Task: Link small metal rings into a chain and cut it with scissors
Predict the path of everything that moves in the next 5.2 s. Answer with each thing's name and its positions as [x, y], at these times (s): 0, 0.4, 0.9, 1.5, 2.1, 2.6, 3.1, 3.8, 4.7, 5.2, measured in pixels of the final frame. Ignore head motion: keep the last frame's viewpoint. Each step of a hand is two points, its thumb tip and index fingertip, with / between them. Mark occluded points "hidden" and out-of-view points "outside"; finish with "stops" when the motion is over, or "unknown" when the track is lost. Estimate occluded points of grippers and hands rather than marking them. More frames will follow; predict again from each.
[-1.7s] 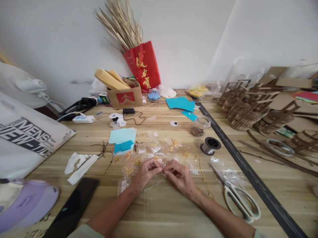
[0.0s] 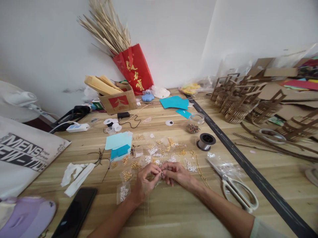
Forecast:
left hand: [160, 173]/[159, 177] [160, 172]/[160, 177] [158, 169]/[157, 173] [157, 167]/[155, 170] [156, 165]/[154, 169] [159, 167]/[156, 171] [162, 171]/[158, 173] [162, 172]/[160, 175] [163, 175]/[161, 173] [160, 173]/[162, 173]
right hand: [161, 173]/[161, 175] [161, 173]/[163, 176] [163, 167]/[165, 170] [163, 166]/[165, 171] [162, 167]/[165, 171] [163, 166]/[165, 171] [165, 176]/[162, 176] stops

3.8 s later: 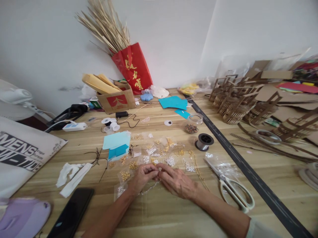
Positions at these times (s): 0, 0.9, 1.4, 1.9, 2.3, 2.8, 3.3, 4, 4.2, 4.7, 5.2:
silver link chain: [155, 182] [156, 183] [156, 182] [157, 182] [157, 182] [157, 180] [159, 179] [160, 173] [160, 172] [159, 171] [157, 175]
left hand: [160, 172]/[158, 175] [161, 175]/[159, 173] [158, 173]/[160, 173] [160, 173]/[161, 175] [160, 173]/[160, 174] [160, 173]/[161, 176] [160, 175]/[163, 179] [158, 179]/[163, 179] [158, 178]/[163, 179] [158, 176]/[161, 180] [156, 172]/[158, 176]
right hand: [163, 178]/[159, 177] [162, 175]/[161, 179] [162, 176]/[161, 180] [162, 177]/[161, 181] [162, 174]/[161, 176] [160, 169]/[162, 173] [159, 170]/[162, 174] [159, 171]/[161, 174] stops

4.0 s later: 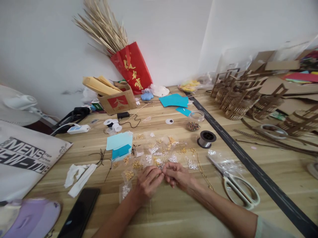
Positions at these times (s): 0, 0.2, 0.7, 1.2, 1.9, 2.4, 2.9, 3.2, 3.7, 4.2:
silver link chain: [163, 172] [162, 171] [161, 170] [160, 173] [159, 177] [159, 179] stops
left hand: [161, 177]/[166, 177] [161, 177]/[165, 178] [161, 174]/[164, 178] [159, 171]/[161, 175] [160, 171]/[161, 173] [160, 171]/[162, 173] [161, 170]/[161, 173] [160, 169]/[159, 173] [161, 170]/[160, 173] [162, 170]/[162, 171]

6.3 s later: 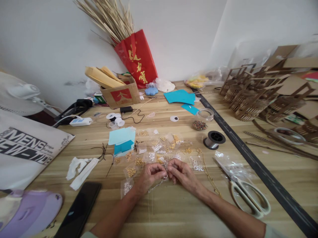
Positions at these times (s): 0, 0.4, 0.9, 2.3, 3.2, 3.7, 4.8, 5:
right hand: [168, 167]/[170, 172] [168, 169]/[170, 174] [169, 170]/[170, 171] [167, 174]/[168, 176] [169, 177]/[160, 170] [169, 176]/[160, 167] stops

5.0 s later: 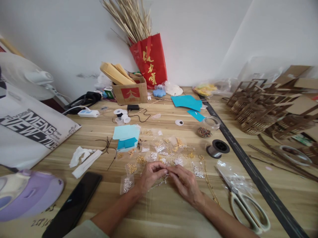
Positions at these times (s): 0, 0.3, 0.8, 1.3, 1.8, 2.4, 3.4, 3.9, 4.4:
right hand: [172, 175]/[164, 168] [172, 175]/[165, 169] [171, 173]/[168, 173] [172, 173]/[170, 174] [172, 174]/[169, 174] [172, 174]/[170, 175] [171, 174]/[171, 179] stops

